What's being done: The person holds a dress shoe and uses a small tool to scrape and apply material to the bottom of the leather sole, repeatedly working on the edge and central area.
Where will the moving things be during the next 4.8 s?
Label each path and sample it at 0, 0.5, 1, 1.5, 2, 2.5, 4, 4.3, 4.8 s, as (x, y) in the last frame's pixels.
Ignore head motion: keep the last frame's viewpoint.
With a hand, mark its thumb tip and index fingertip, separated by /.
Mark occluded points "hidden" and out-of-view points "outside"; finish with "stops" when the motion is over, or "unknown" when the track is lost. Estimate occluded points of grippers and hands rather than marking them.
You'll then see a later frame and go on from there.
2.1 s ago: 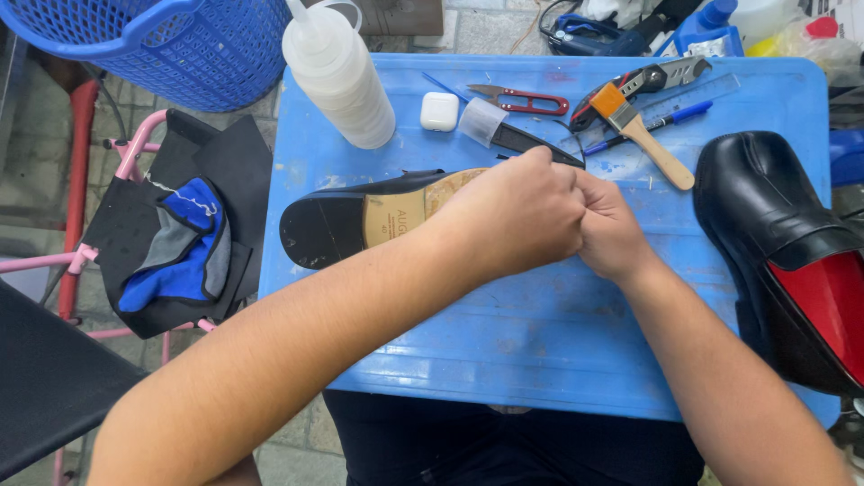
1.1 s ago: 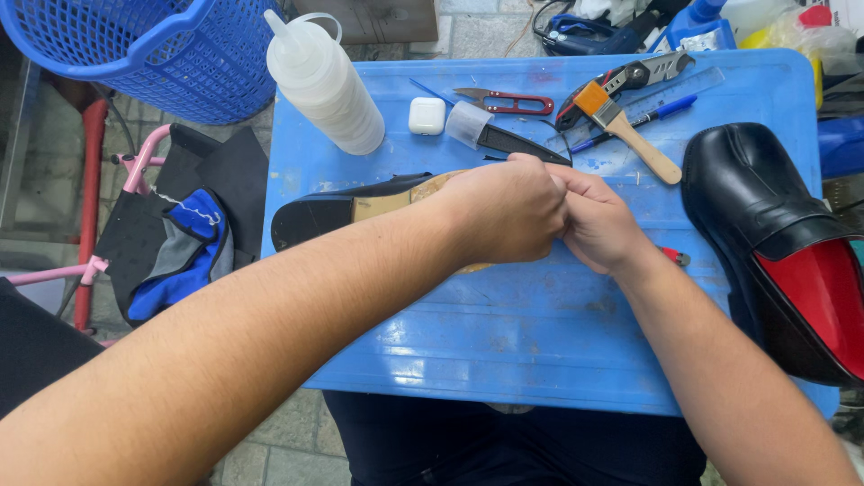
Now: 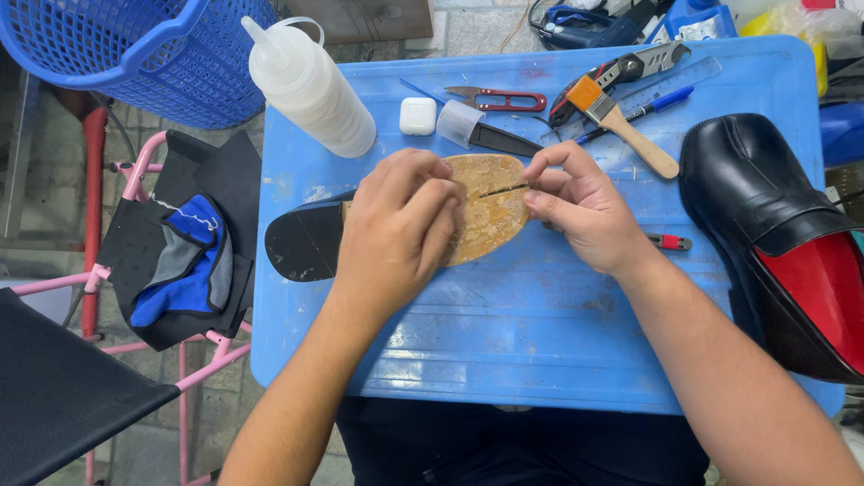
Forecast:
slim red and black utility knife: (653, 240) (653, 240) (611, 243) (570, 201) (559, 202) stops
left hand: (460, 205)/(454, 188) (442, 265)/(435, 157) (435, 273)/(440, 150) (495, 227)/(452, 169) (494, 221)/(446, 169) (495, 219)/(445, 170) stops
right hand: (530, 197)/(530, 176) (549, 220)/(555, 198) (581, 254)/(582, 233) (526, 201)/(527, 178) (526, 209)/(519, 181) stops

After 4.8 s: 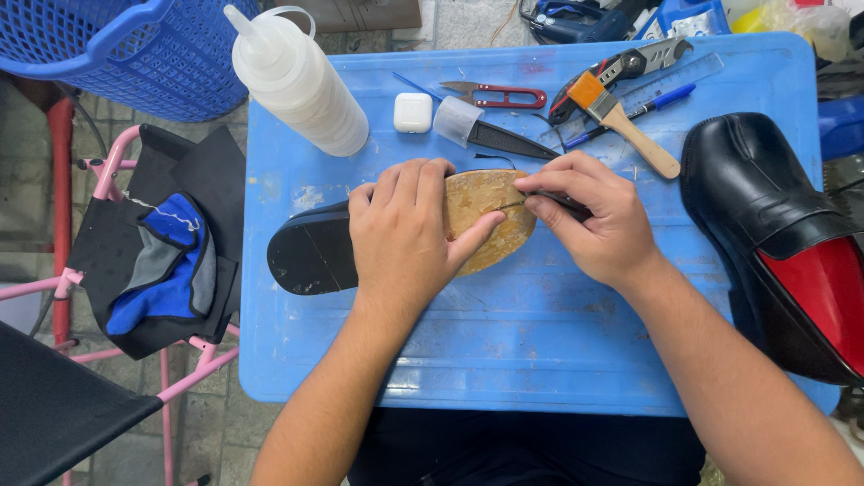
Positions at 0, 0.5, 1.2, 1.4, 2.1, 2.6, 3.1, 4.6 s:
black dress shoe with tan leather sole: (405, 232) (407, 233) (414, 236) (415, 238) (419, 228) (417, 231) (421, 242) (422, 229)
slim red and black utility knife: (575, 208) (579, 196) (651, 219) (651, 219) (651, 219) (651, 219) (651, 219) (575, 209)
left hand: (501, 215)/(444, 169) (500, 220)/(497, 152) (528, 222)/(529, 199) (529, 242)/(529, 210) (546, 208)/(540, 210) (533, 210)/(526, 186) (528, 185)/(520, 171) (437, 216)/(435, 197)
right hand: (531, 205)/(522, 183) (543, 195)/(534, 175) (540, 239)/(523, 173) (527, 245)/(516, 187) (529, 238)/(530, 187) (530, 245)/(525, 192) (532, 238)/(529, 194) (576, 200)/(570, 172)

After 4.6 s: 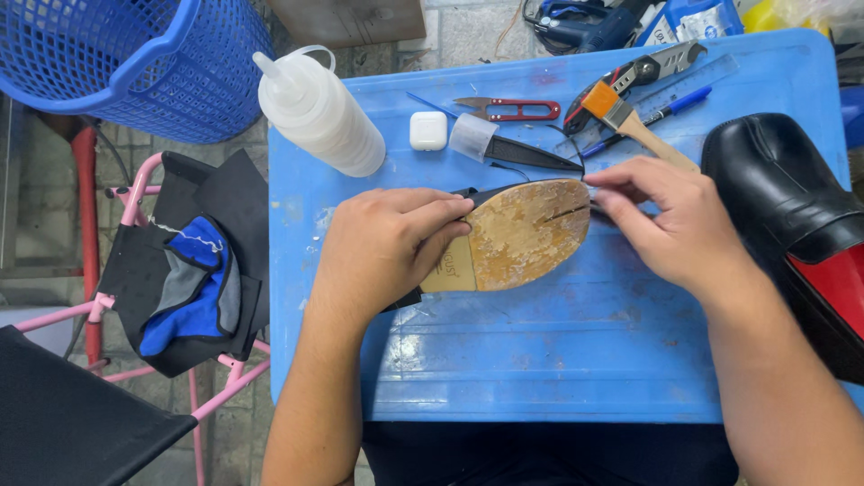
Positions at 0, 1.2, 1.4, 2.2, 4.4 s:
black dress shoe with tan leather sole: (452, 243) (453, 244) (452, 246) (450, 262) (456, 259)
slim red and black utility knife: (602, 213) (557, 257) (554, 258) (577, 228) (568, 222)
right hand: (601, 203)/(594, 175) (537, 257)/(520, 232) (531, 258)/(514, 232) (526, 263)/(518, 248) (517, 248)/(493, 238)

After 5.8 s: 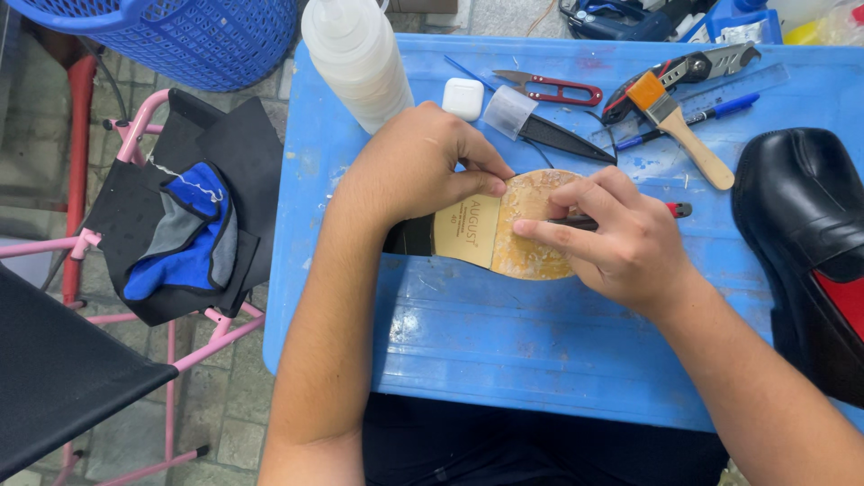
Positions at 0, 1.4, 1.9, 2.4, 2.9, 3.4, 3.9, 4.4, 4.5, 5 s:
slim red and black utility knife: (594, 220) (594, 220) (603, 220) (597, 219) (591, 220) (610, 232) (633, 223) (620, 222) stops
left hand: (498, 188)/(506, 171) (497, 188)/(505, 170) (497, 189)/(505, 172) (491, 188)/(504, 171) (486, 182)/(492, 159) (507, 204)/(509, 182) (512, 219)/(508, 181) stops
right hand: (558, 230)/(515, 222) (552, 225)/(518, 220) (544, 241)/(522, 222) (552, 225)/(521, 214) (565, 220)/(556, 201) (572, 252)/(564, 226) (568, 247)/(559, 228) (565, 243)/(552, 227) stops

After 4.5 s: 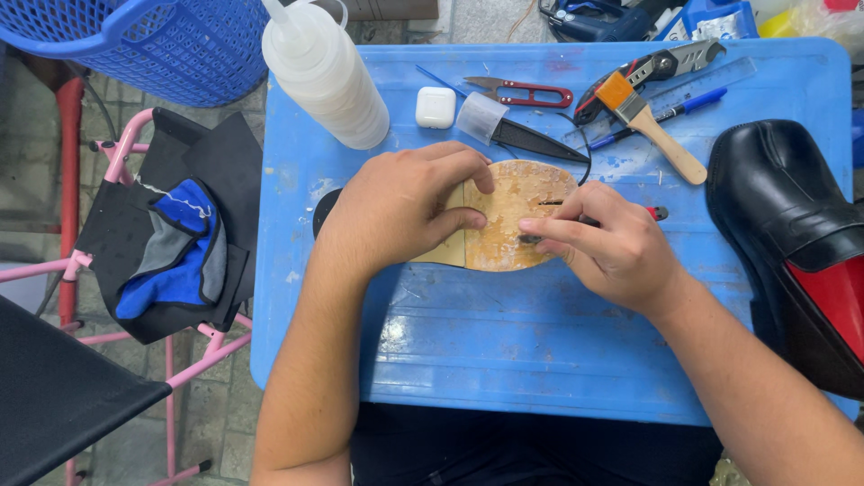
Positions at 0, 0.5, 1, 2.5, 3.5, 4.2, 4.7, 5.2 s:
slim red and black utility knife: (591, 224) (596, 223) (591, 226) (648, 200) (668, 221) stops
left hand: (483, 223)/(480, 188) (482, 222)/(480, 186) (481, 220)/(477, 184) (482, 224)/(482, 187) (532, 239)/(537, 211) (513, 263)/(519, 236) (502, 260)/(517, 236) (517, 267)/(527, 243)
right hand: (544, 242)/(528, 224) (546, 243)/(523, 229) (545, 235)/(520, 226) (598, 192)/(596, 173) (529, 273)/(543, 159) (529, 284)/(560, 174) (535, 285)/(561, 173) (536, 283)/(562, 177)

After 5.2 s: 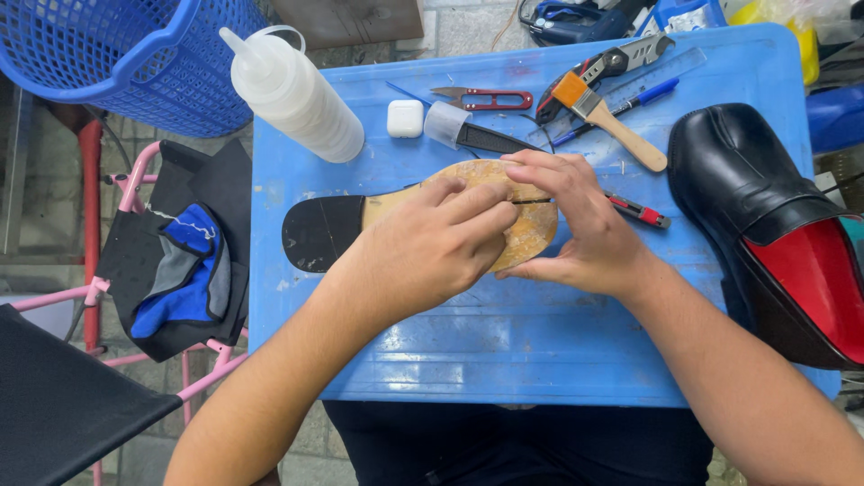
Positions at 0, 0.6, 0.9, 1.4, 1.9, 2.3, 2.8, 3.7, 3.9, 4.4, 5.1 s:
left hand: (477, 261)/(484, 238) (479, 241)/(484, 221) (472, 248)/(477, 225) (485, 252)/(487, 237) (498, 261)/(508, 240) (481, 246)/(503, 202) (494, 238)/(493, 197) (483, 224)/(476, 211) (480, 245)/(474, 227) (503, 247)/(495, 231) (479, 244)/(500, 212)
right hand: (503, 277)/(509, 173) (508, 277)/(513, 182) (511, 273)/(516, 182) (511, 272)/(518, 182) (510, 270)/(516, 188) (513, 270)/(522, 186) (501, 246)/(506, 216) (504, 237)/(504, 236) (505, 239)/(505, 236) (505, 238)/(507, 235) (505, 253)/(508, 225)

